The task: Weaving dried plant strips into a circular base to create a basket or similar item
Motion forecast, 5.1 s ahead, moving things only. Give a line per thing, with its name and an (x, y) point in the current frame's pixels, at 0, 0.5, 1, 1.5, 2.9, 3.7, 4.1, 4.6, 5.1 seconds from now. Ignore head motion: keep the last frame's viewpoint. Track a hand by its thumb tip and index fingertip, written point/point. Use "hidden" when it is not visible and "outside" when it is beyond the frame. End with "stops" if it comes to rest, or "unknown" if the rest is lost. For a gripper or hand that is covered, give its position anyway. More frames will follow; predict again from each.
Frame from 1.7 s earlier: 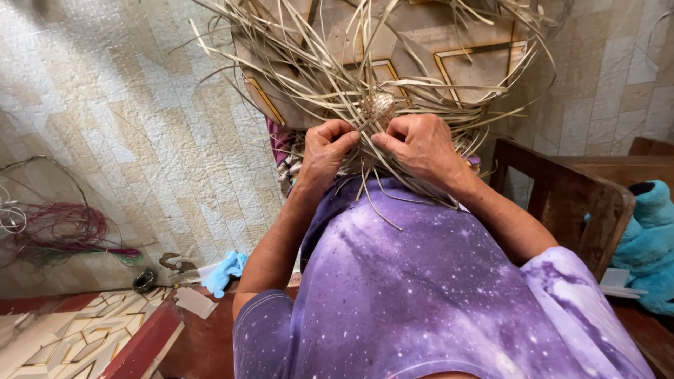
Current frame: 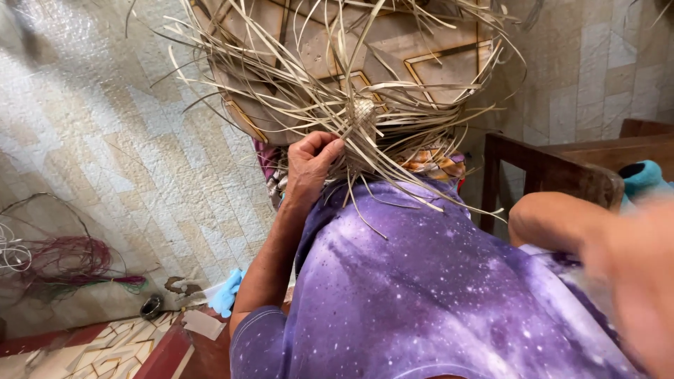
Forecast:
woven straw base with loose strips: (361, 111) (360, 103) (362, 102) stops
single dried plant strip: hidden hidden (385, 19) (409, 58) (357, 150) (396, 142) (386, 123) (376, 137) (365, 147)
left hand: (343, 142)/(343, 145) (317, 143)/(320, 145) (315, 144)/(319, 145) (339, 151)/(337, 140) (354, 154)/(355, 143) (259, 133)/(267, 134) (231, 136)/(229, 114) (363, 151)/(369, 151) (354, 152)/(358, 153)
right hand: (569, 260)/(538, 262) (378, 14)/(376, 7) (400, 10)/(392, 17) (428, 96)/(433, 83) (363, 149)/(361, 148) (455, 155)/(459, 162) (429, 134)/(433, 144) (381, 144)/(378, 125) (378, 135)/(381, 136)

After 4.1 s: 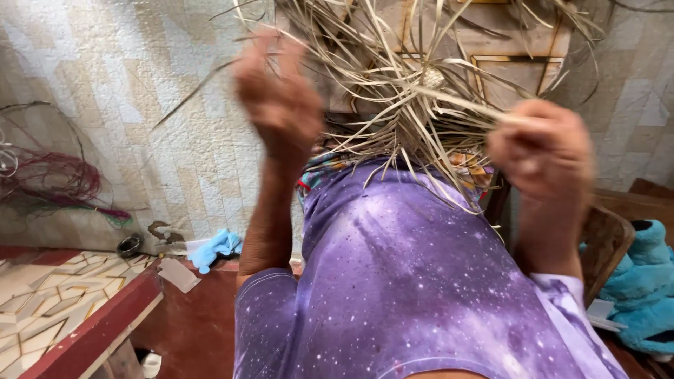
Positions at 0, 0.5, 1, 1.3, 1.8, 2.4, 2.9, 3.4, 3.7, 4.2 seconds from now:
single dried plant strip: (469, 106) (442, 122) (425, 129) (437, 123) (438, 124) (436, 135) (478, 124) (484, 127) (419, 134) (423, 130)
left hand: (298, 81)/(305, 57) (424, 133)/(429, 134) (410, 133)/(415, 135) (380, 133)/(384, 136) (373, 134)/(377, 141) (373, 133)/(380, 139) (334, 131)/(342, 134) (336, 124)/(340, 131) (387, 136)/(393, 136) (413, 122)/(418, 120)
right hand: (508, 128)/(509, 139) (447, 130)/(448, 110) (444, 120)/(445, 123) (498, 107)/(499, 111) (606, 82)/(608, 55) (485, 139)/(488, 149) (627, 128)/(631, 145) (653, 120)/(653, 112) (472, 124)/(456, 114) (432, 139)/(427, 133)

